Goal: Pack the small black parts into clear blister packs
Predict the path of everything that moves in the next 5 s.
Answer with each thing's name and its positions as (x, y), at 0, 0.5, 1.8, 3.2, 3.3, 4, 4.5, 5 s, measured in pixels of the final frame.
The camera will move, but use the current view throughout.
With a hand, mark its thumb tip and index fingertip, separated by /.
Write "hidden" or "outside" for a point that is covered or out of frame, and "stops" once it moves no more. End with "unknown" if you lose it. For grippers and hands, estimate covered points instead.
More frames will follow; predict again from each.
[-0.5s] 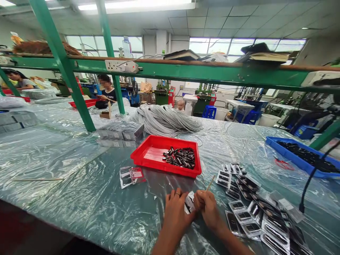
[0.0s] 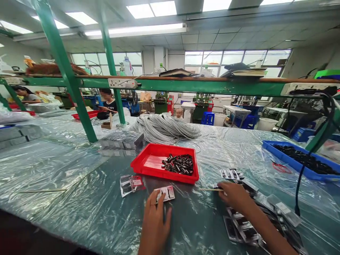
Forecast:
thin wooden stick: (211, 189) (195, 188) (202, 184) (211, 187) (209, 187) (212, 201) (196, 199) hidden
clear blister pack with white card: hidden (187, 230) (188, 219) (193, 216) (192, 216) (193, 215) (178, 201) (167, 162)
left hand: (166, 207)/(166, 195) (171, 244)/(175, 214) (192, 233)/(184, 208) (197, 222)/(190, 207) (198, 223)/(190, 207) (197, 221)/(191, 209) (175, 195)/(177, 193) (169, 152)/(169, 157)
right hand: (221, 193)/(217, 191) (191, 193)/(187, 197) (188, 186)/(193, 199) (194, 184)/(197, 198) (194, 184)/(198, 198) (197, 193)/(203, 209) (197, 196)/(196, 189) (171, 152)/(168, 155)

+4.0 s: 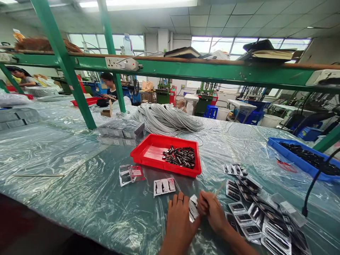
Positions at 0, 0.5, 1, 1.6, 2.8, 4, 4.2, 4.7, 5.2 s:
thin wooden stick: (215, 196) (198, 192) hidden hidden hidden hidden hidden hidden hidden
clear blister pack with white card: (193, 208) (178, 193) (168, 151) (171, 143) (180, 144) (176, 147) (175, 146) (181, 136) (180, 136)
left hand: (196, 213)/(190, 201) (175, 188)/(177, 185) (171, 143)/(170, 148) (172, 138)/(171, 143) (179, 139)/(180, 144) (178, 140)/(176, 147) (176, 141)/(174, 146) (178, 139)/(178, 141) (176, 142)/(176, 145)
right hand: (199, 187)/(204, 203) (198, 190)/(198, 182) (173, 143)/(170, 146) (184, 139)/(182, 143) (183, 139)/(180, 145) (180, 143)/(177, 146) (179, 146)/(176, 145) (183, 139)/(181, 142) (183, 138)/(181, 140)

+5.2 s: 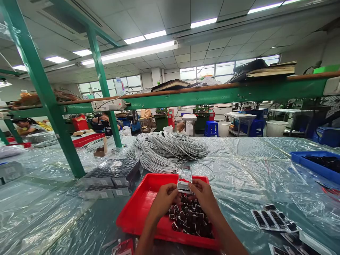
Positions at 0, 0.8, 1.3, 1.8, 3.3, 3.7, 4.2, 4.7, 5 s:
clear blister pack with white card: hidden hidden hidden outside (177, 219) (172, 220) (176, 226) (172, 214) (174, 213)
clear blister pack with white card: (184, 182) (184, 183) (177, 187) outside outside stops
left hand: (180, 190)/(181, 193) (182, 190)/(181, 197) (175, 186)/(172, 194) outside (171, 209)/(174, 208) (167, 208)/(168, 211) (166, 207)/(168, 216) (168, 202)/(169, 211) (168, 203)/(168, 211)
right hand: (189, 182)/(187, 183) (182, 195)/(184, 194) (189, 187)/(187, 192) (170, 253)/(168, 242) (174, 199)/(175, 207) (170, 203)/(170, 211) (172, 207)/(173, 216) (170, 208)/(171, 204) (176, 199)/(173, 198)

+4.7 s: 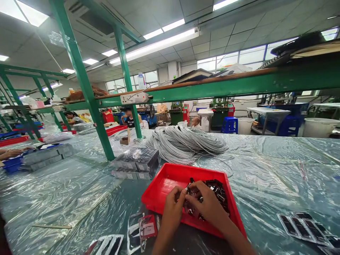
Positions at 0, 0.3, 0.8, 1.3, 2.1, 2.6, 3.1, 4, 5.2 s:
clear blister pack with white card: (190, 200) (192, 200) (190, 192) (187, 194) (185, 189) (189, 191) (187, 195) (183, 192) (184, 186)
left hand: (187, 189)/(187, 198) (186, 190)/(186, 198) (183, 188)/(184, 192) (185, 194)/(188, 195) (186, 196)/(181, 202) (184, 203)/(188, 202) (182, 200)/(185, 200) (181, 195)/(181, 199) (185, 196)/(186, 202)
right hand: (188, 194)/(188, 192) (194, 188)/(190, 187) (192, 186)/(190, 193) (189, 187)/(184, 194) (186, 193)/(185, 193) (190, 200)/(188, 198) (186, 198)/(187, 198) (206, 190)/(201, 190) (187, 190)/(188, 200)

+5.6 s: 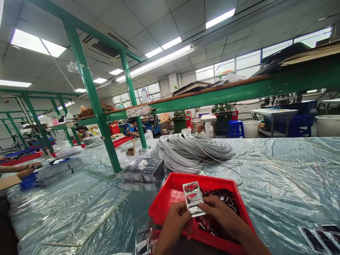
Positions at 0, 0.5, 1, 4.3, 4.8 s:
clear blister pack with white card: (194, 199) (195, 202) (194, 200) (122, 241) (122, 241)
left hand: (195, 209)/(197, 214) (197, 210)/(202, 217) (192, 205)/(197, 205) outside outside
right hand: (197, 204)/(196, 214) (200, 207)/(198, 216) (200, 206)/(197, 213) outside outside

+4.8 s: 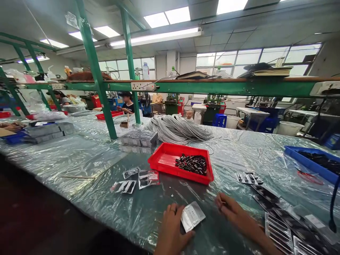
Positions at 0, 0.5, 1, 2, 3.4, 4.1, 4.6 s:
thin wooden stick: (223, 203) (199, 188) (199, 193) (203, 195) (198, 174) (203, 190) (203, 181)
clear blister pack with white card: (192, 216) (186, 220) (190, 216) (189, 214) (194, 212) (190, 212) (195, 211)
left hand: (188, 233)/(184, 208) (192, 228)/(184, 212) (194, 228)/(184, 209) (191, 224)/(184, 211) (196, 223)/(189, 206) (192, 219)/(189, 206) (198, 215)/(192, 203)
right hand: (218, 208)/(221, 211) (184, 196)/(191, 207) (189, 195)/(189, 206) (191, 199)/(195, 212) (193, 179)/(194, 190) (196, 196)/(204, 210) (194, 184)/(201, 196)

